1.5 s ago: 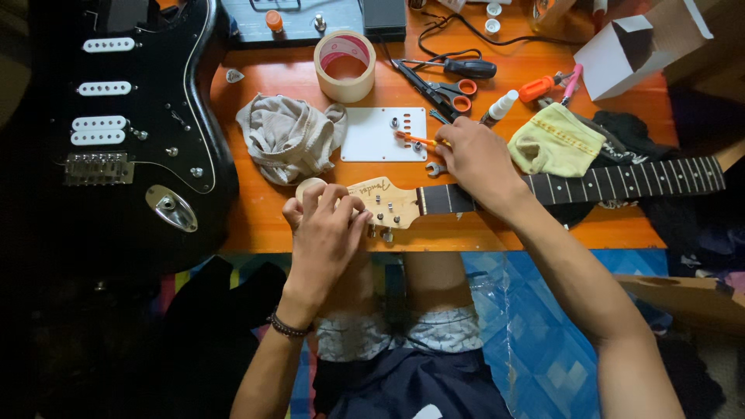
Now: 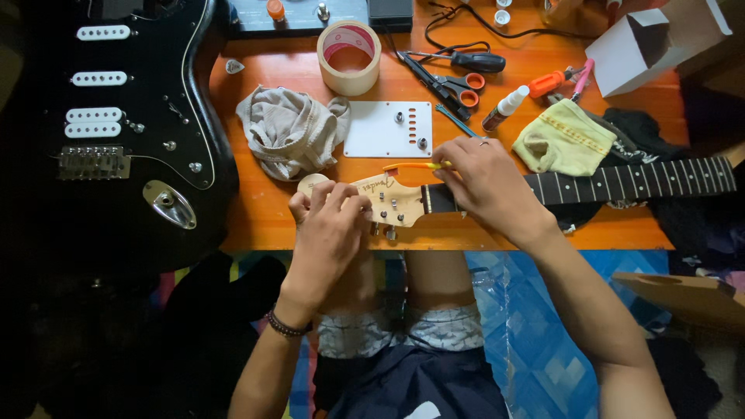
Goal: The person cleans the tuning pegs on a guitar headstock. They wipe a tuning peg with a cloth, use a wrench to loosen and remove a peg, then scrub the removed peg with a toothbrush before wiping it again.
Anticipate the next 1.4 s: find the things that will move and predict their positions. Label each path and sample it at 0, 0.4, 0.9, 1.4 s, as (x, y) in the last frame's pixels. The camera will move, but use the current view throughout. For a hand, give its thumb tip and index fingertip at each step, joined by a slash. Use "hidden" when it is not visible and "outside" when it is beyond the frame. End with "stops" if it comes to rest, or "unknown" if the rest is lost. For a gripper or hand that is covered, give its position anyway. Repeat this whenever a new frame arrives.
orange and yellow toothbrush: (425, 165) (432, 153) (440, 155) (467, 178)
right hand: (438, 175)/(438, 164) (446, 164)/(446, 153) (455, 165)/(453, 155) (471, 185)/(476, 177)

